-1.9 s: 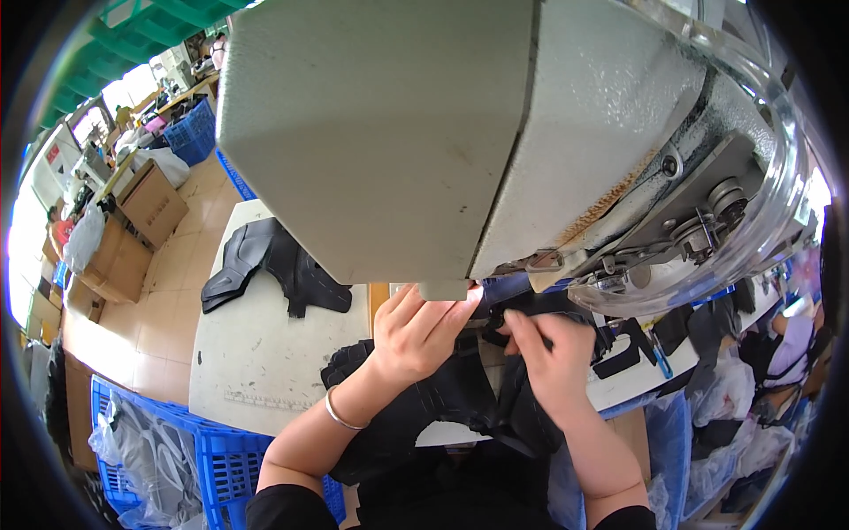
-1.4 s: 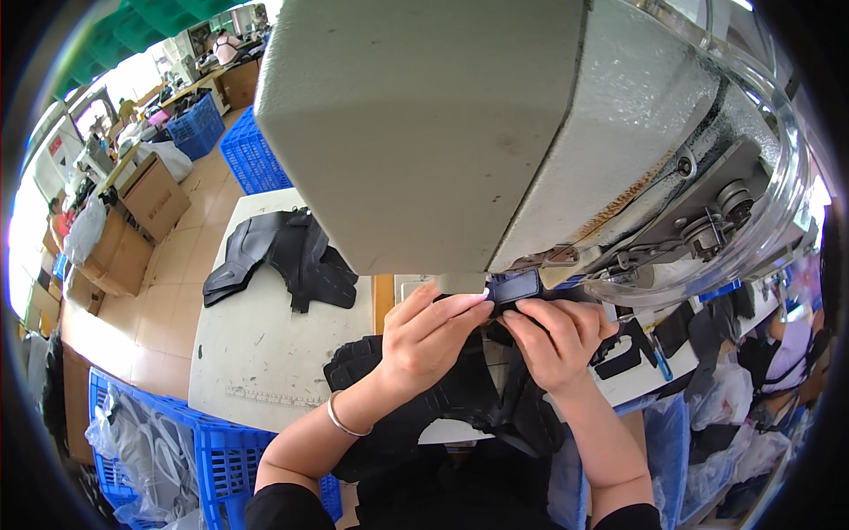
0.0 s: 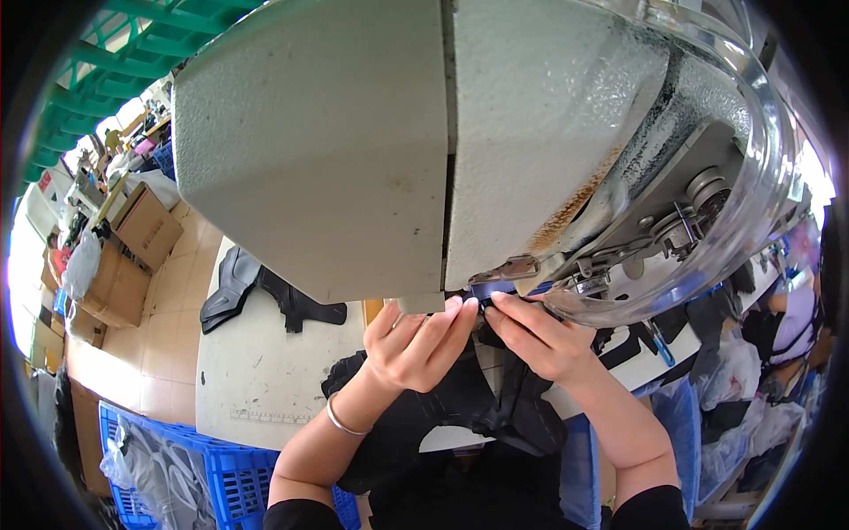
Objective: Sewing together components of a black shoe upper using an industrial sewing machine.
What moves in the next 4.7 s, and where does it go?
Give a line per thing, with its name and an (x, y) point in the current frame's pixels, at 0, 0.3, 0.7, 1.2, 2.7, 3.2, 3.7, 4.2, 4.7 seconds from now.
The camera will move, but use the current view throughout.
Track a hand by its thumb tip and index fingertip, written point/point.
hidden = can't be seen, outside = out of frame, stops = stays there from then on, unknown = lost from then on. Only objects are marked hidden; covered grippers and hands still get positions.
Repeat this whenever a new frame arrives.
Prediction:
black shoe upper with zipper: (496, 293) (481, 295) (480, 292) (477, 291) (412, 434) (414, 435) (413, 408) (413, 407) (257, 285)
left hand: (450, 312)/(465, 301) (449, 308)/(462, 299) (448, 306)/(459, 299) (449, 301)/(458, 298) (350, 471)/(363, 422) (431, 454)/(427, 431) (425, 427)/(420, 399) (440, 439)/(441, 419) (256, 287)/(251, 298)
right hand: (504, 318)/(498, 312) (507, 311)/(497, 301) (501, 304)/(502, 299) (499, 295)/(503, 288) (437, 457)/(425, 435) (491, 417)/(490, 409) (482, 410)/(482, 393) (486, 423)/(499, 433) (544, 433)/(533, 434)

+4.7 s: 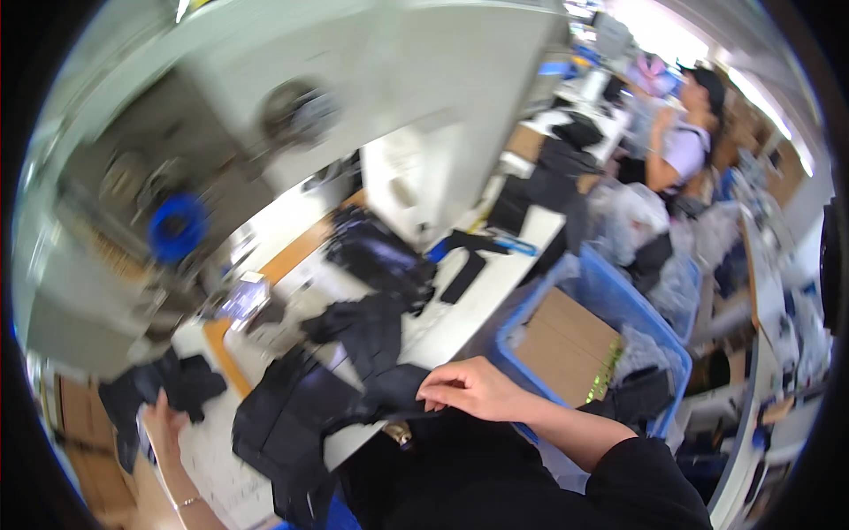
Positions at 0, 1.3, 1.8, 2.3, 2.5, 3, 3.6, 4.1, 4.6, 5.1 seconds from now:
black shoe upper with zipper: (162, 391) (503, 377) (350, 419) (357, 414) (360, 413) (349, 424) (342, 419) (346, 417) (349, 412) (287, 407)
left hand: (162, 393)/(164, 405) (346, 486)/(424, 399) (281, 458)/(262, 428) (283, 450)/(271, 423) (285, 445)/(270, 427) (277, 468)/(257, 442) (382, 492)/(375, 473) (395, 440)/(402, 436) (391, 439)/(397, 431) (341, 450)/(325, 423)
right hand: (428, 391)/(425, 395) (517, 462)/(481, 445) (558, 182)/(588, 121) (533, 133)/(559, 90) (532, 127)/(558, 84) (493, 196)/(499, 146) (367, 381)/(358, 355) (384, 356)/(369, 345) (442, 379)/(438, 364) (348, 384)/(344, 376)

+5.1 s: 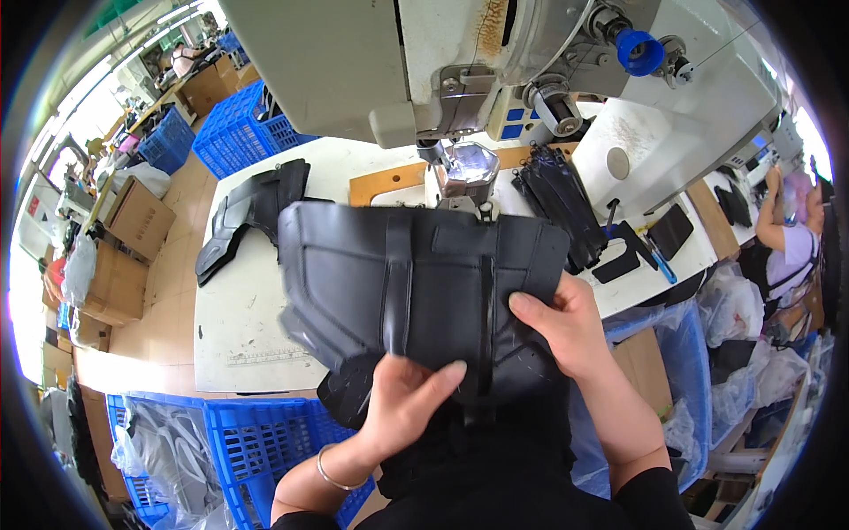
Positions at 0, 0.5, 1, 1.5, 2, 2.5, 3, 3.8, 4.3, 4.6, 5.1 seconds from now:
black shoe upper with zipper: (427, 291) (440, 248) (474, 232) (471, 208) (476, 207) (484, 215) (481, 218) (467, 218) (485, 213) stops
left hand: (460, 360)/(456, 326) (453, 299)/(445, 273) (442, 216)/(434, 201) (433, 192)/(425, 199) (436, 221)/(452, 197) (436, 225)/(452, 208) (437, 228)/(451, 212) (439, 226)/(450, 213) (436, 228)/(441, 210) (451, 233)/(447, 207) (447, 230)/(449, 209)
right hand: (512, 296)/(504, 287) (505, 252)/(507, 261) (512, 192)/(516, 212) (506, 183)/(512, 180) (610, 193)/(619, 159) (783, 108)/(783, 111) (786, 118)/(787, 107) (785, 131)/(787, 122) (663, 265)/(651, 248) (477, 253)/(457, 246) (478, 246)/(455, 249)

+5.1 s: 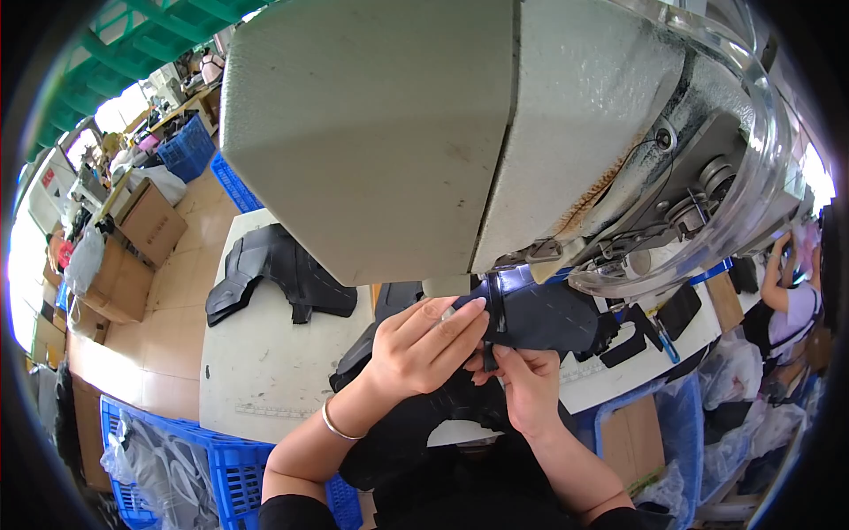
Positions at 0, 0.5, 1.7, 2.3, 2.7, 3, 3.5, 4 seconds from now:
left hand: (471, 331)/(476, 315) (477, 328)/(477, 313) (474, 323)/(484, 306) (478, 319)/(485, 301) (469, 314)/(482, 295) (464, 312)/(469, 290) (473, 321)/(479, 299) (473, 318)/(478, 298)
right hand: (497, 345)/(475, 344) (499, 347)/(474, 351) (500, 337)/(480, 347) stops

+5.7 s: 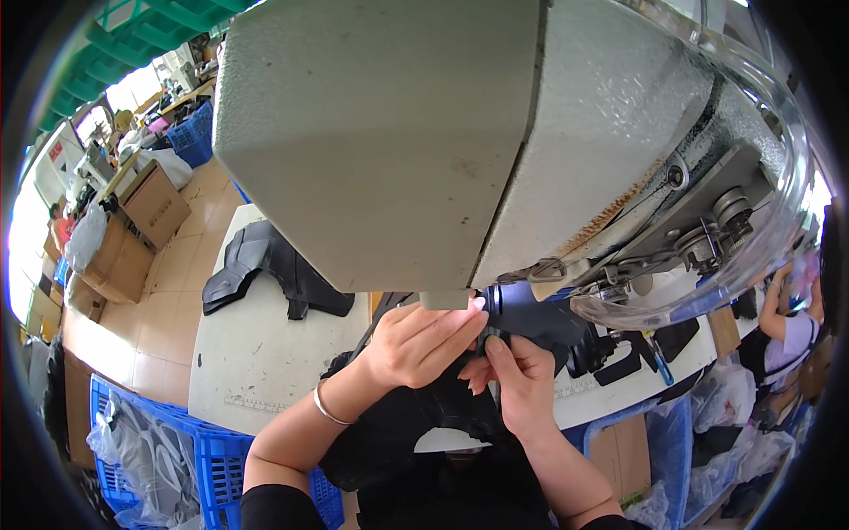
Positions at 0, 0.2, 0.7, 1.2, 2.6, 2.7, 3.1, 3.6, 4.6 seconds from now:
black shoe upper with zipper: (523, 315) (526, 311) (526, 308) (525, 307) (515, 294) (514, 294) (516, 292) (518, 297) (495, 332)
left hand: (467, 326)/(474, 312) (465, 321)/(476, 303) (462, 320)/(471, 303) (469, 316)/(478, 295) (461, 307)/(478, 293) (460, 307)/(475, 292) (465, 300)/(478, 286) (456, 301)/(475, 288) (446, 284)/(435, 267)
right hand: (494, 340)/(470, 346) (491, 335)/(472, 349) (489, 331)/(468, 343) (496, 325)/(477, 344) (495, 306)/(478, 329) (494, 304)/(477, 326) (494, 303)/(478, 329) (484, 305)/(473, 330) (614, 306)/(553, 287)

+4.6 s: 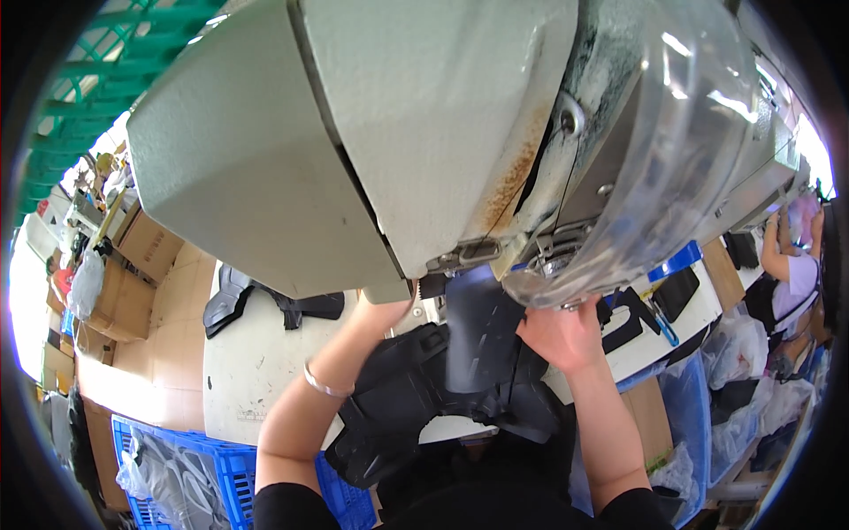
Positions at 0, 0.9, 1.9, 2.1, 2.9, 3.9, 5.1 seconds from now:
black shoe upper with zipper: (480, 318) (497, 311) (491, 312) (491, 313) (487, 317) (511, 342) (498, 354)
left hand: (426, 277)/(414, 262) (438, 318)/(441, 305) (440, 303)/(452, 291) (442, 305)/(454, 290) (442, 298)/(453, 282) (460, 326)/(488, 325) (409, 317)/(462, 311)
right hand: (598, 275)/(531, 265) (579, 291)/(568, 254) (581, 275)/(574, 249) (580, 265)/(577, 263) (574, 248)/(579, 250) (543, 388)/(537, 373) (498, 311)/(528, 310)

